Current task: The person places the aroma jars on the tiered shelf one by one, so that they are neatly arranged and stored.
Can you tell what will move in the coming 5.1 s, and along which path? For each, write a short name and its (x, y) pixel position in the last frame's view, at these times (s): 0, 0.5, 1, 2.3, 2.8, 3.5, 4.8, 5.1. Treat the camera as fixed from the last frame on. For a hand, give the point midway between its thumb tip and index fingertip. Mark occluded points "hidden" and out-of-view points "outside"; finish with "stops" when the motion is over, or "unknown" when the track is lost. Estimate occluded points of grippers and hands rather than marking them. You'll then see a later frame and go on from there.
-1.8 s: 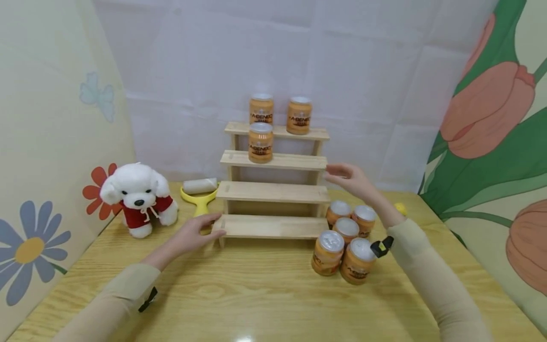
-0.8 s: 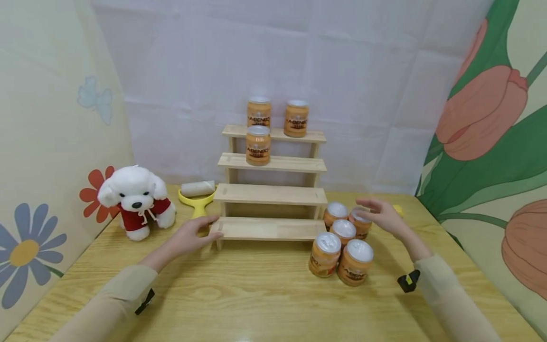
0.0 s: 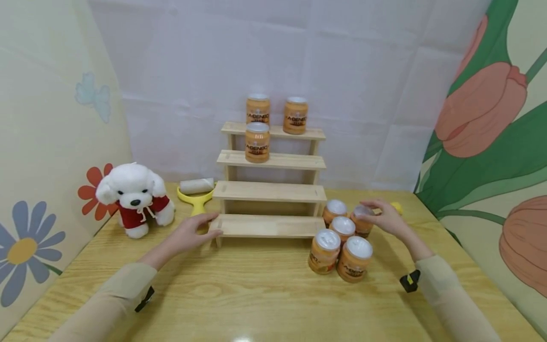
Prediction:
orange aroma jar: (362, 220) (362, 222) (363, 222) (368, 215) (362, 201) (340, 172) (302, 150) (298, 148)
right hand: (341, 208) (341, 215) (342, 215) (350, 203) (344, 190) (324, 158) (285, 138) (283, 137)

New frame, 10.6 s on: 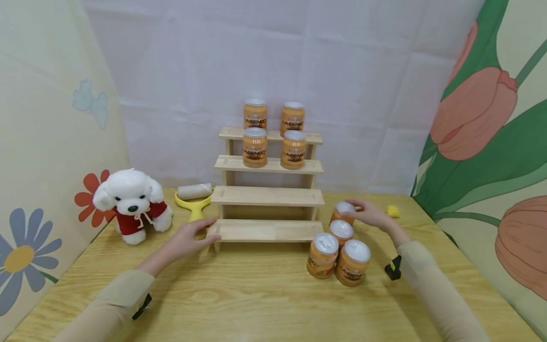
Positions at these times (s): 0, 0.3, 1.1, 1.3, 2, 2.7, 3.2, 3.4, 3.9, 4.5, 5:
orange aroma jar: (343, 213) (344, 213) (348, 217) (352, 219) (360, 208) (351, 195) (328, 189) (317, 188) (293, 184) (273, 188) (262, 184)
right hand: (326, 206) (325, 208) (330, 213) (332, 213) (342, 196) (334, 182) (311, 176) (301, 174) (275, 172) (255, 173) (246, 172)

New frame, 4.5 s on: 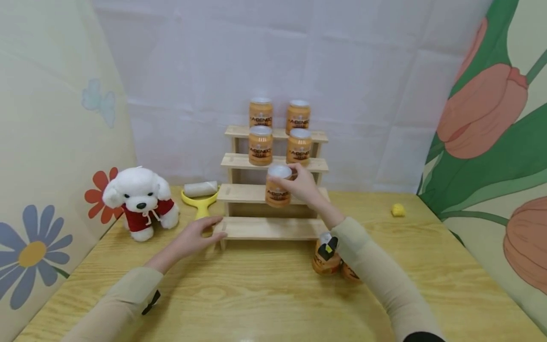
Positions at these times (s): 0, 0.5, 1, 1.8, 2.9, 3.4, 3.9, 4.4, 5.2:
orange aroma jar: (279, 186) (268, 182) (263, 180) (259, 178) stops
right hand: (261, 172) (252, 171) (241, 174) (241, 168) (242, 167) (243, 171) (257, 174) (283, 183) (326, 211)

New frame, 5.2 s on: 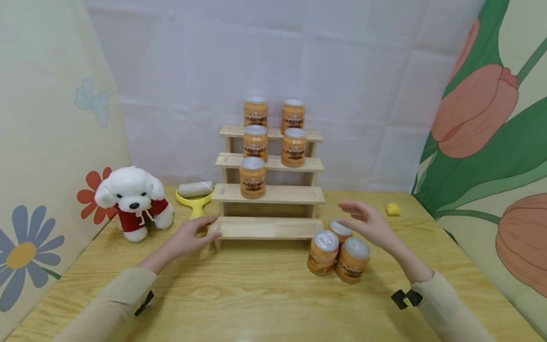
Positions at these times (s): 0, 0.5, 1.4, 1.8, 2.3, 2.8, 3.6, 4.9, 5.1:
orange aroma jar: (352, 260) (352, 260) (361, 257) (367, 257) (366, 257) (365, 257) (368, 257) (346, 222) (340, 220)
right hand: (320, 211) (331, 231) (348, 239) (353, 240) (352, 240) (351, 242) (355, 243) (340, 209) (334, 207)

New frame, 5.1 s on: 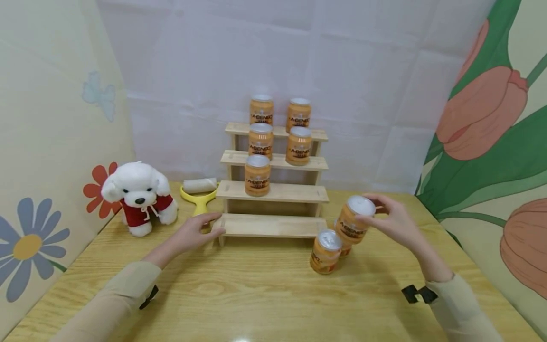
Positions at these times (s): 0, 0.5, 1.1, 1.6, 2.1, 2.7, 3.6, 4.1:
orange aroma jar: (355, 219) (341, 209) (324, 196) (311, 190) (304, 183) (299, 179) stops
right hand: (339, 206) (325, 196) (308, 182) (293, 178) (289, 172) (282, 171) (284, 167) (292, 172)

